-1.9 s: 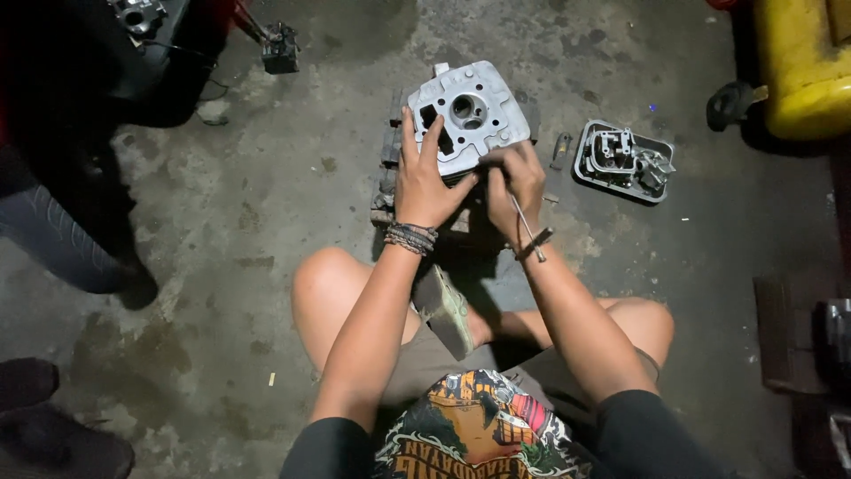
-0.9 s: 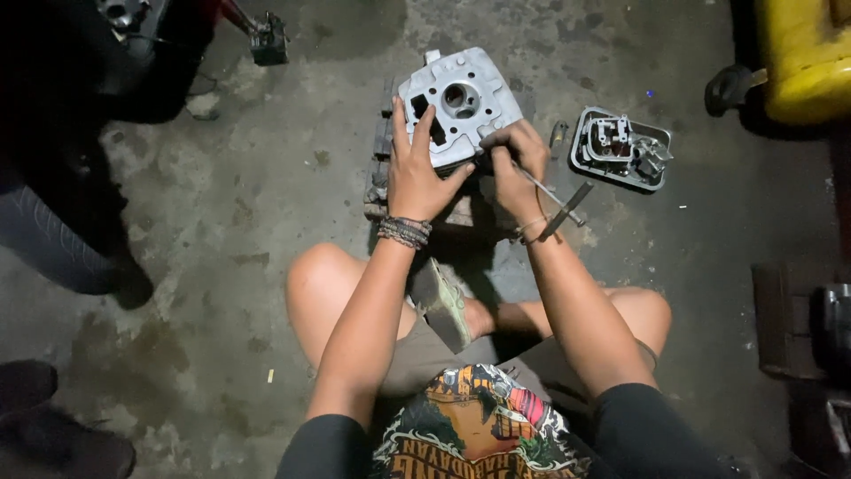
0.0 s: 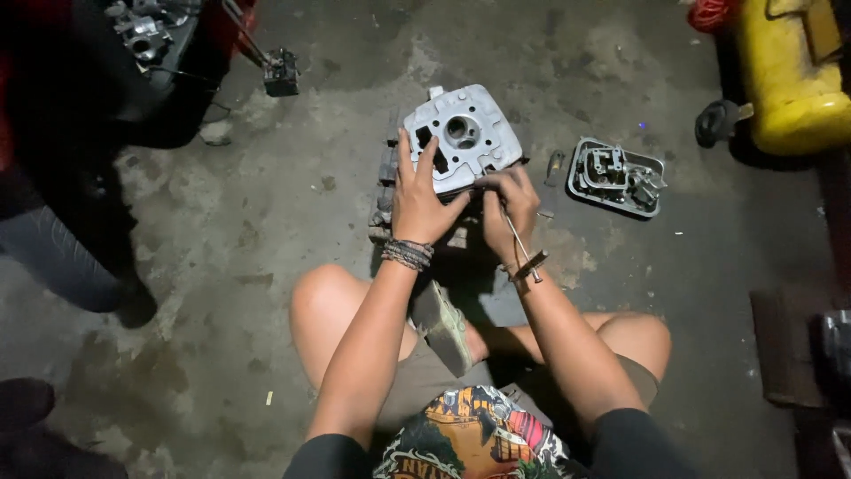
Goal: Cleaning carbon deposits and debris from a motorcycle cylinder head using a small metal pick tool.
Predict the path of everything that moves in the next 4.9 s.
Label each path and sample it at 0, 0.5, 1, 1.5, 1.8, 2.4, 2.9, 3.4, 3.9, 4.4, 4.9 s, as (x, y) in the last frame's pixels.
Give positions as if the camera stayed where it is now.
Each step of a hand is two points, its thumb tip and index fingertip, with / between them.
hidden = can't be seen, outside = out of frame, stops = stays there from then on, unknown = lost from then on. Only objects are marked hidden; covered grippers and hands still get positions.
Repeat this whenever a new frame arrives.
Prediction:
T-handle metal pick tool: (519, 241) (530, 224) (531, 225) (518, 230) (523, 228) (504, 239) (511, 234) (533, 225) (531, 225) stops
right hand: (492, 191)/(474, 186) (497, 173)/(495, 156) (491, 178)/(490, 164) (487, 177)/(483, 169) (497, 176)/(493, 169) (485, 182)/(480, 175) (487, 182)/(482, 173) (495, 178)/(491, 171) (491, 181)/(485, 173) stops

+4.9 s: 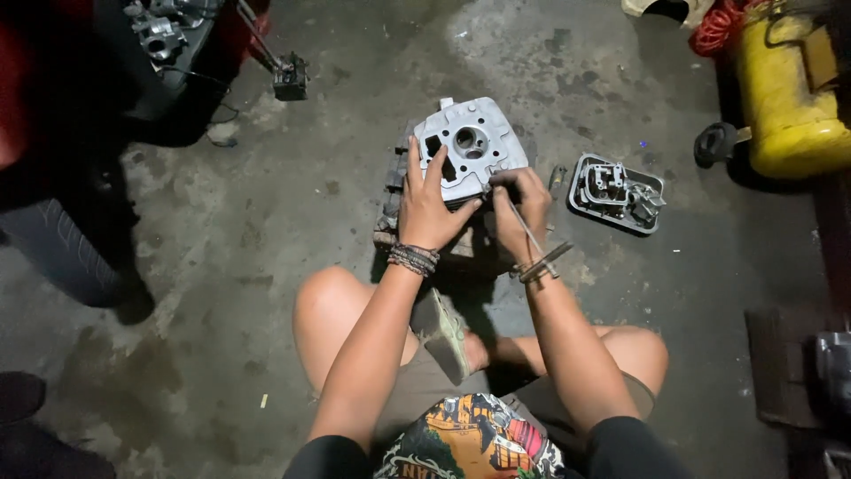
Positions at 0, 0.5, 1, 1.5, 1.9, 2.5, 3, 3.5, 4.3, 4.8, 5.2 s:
T-handle metal pick tool: (529, 236) (542, 232) (528, 239) (529, 236) (540, 231) (553, 225) (529, 241) (543, 234) (554, 222) (548, 228) (543, 236)
right hand: (499, 187)/(491, 182) (504, 186)/(495, 179) (495, 192)/(486, 187) (498, 188)/(486, 182) (501, 186)/(491, 181) (505, 184)/(498, 177) (496, 191)/(488, 183) (508, 183)/(504, 177) (507, 176)/(504, 169) (508, 181)/(503, 173) (503, 185)/(497, 178)

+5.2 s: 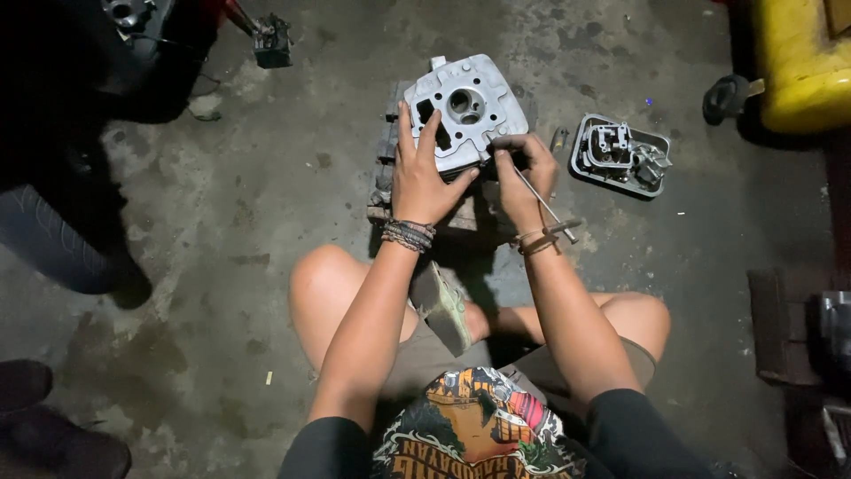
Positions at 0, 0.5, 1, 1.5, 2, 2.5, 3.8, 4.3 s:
T-handle metal pick tool: (544, 205) (539, 211) (532, 212) (526, 206) (537, 198) (535, 206) (525, 209) (519, 210)

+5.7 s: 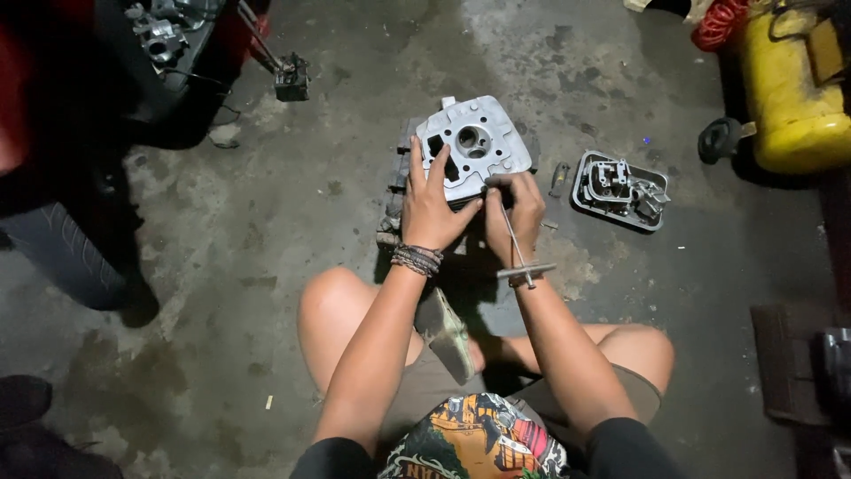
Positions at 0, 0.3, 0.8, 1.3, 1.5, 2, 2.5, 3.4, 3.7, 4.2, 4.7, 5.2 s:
T-handle metal pick tool: (515, 241) (511, 240) (530, 240) (534, 234) (536, 234) (537, 234) (535, 235) (547, 226) (538, 225) (539, 233) (532, 238) (534, 231)
right hand: (493, 192)/(486, 184) (492, 192)/(486, 184) (502, 186)/(495, 180) (505, 184)/(499, 178) (506, 185)/(502, 179) (505, 183)/(498, 176) (501, 186)/(496, 180) (507, 182)/(502, 174) (510, 182)/(505, 173) (500, 189)/(494, 182) stops

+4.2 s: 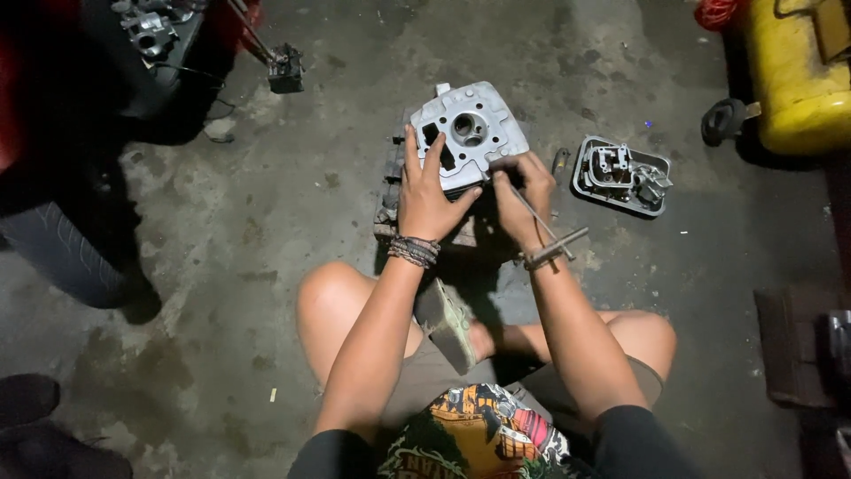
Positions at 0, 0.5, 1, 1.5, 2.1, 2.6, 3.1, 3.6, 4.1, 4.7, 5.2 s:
T-handle metal pick tool: (539, 220) (532, 225) (534, 218) (531, 221) (536, 225) (523, 232) (521, 229) (520, 233) (533, 226) stops

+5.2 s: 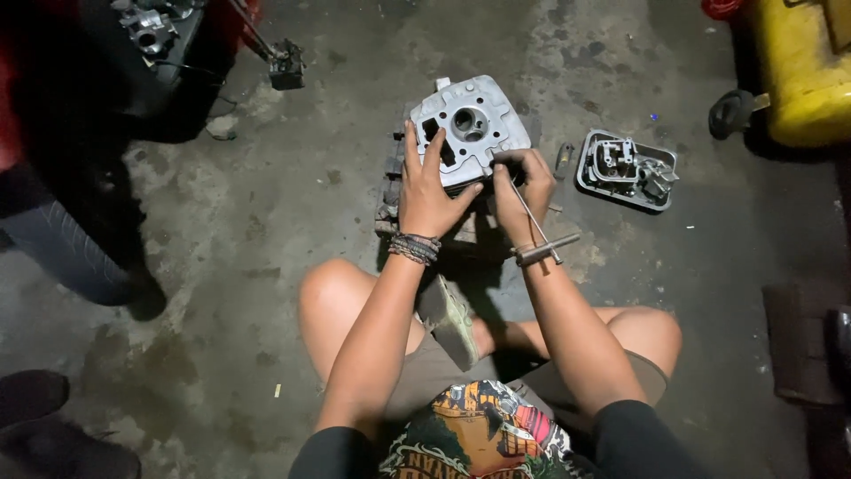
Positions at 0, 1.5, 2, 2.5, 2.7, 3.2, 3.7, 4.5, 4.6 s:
T-handle metal pick tool: (535, 221) (545, 210) (555, 213) (550, 202) (565, 185) (577, 171) (567, 180) (566, 166) (566, 149)
right hand: (499, 167)/(495, 160) (504, 161)/(496, 156) (506, 167)/(498, 161) (510, 155)/(501, 148) (516, 149)/(507, 142) (516, 146)/(509, 136) (514, 150)/(507, 137) (521, 132)/(511, 123) (515, 121)/(507, 108)

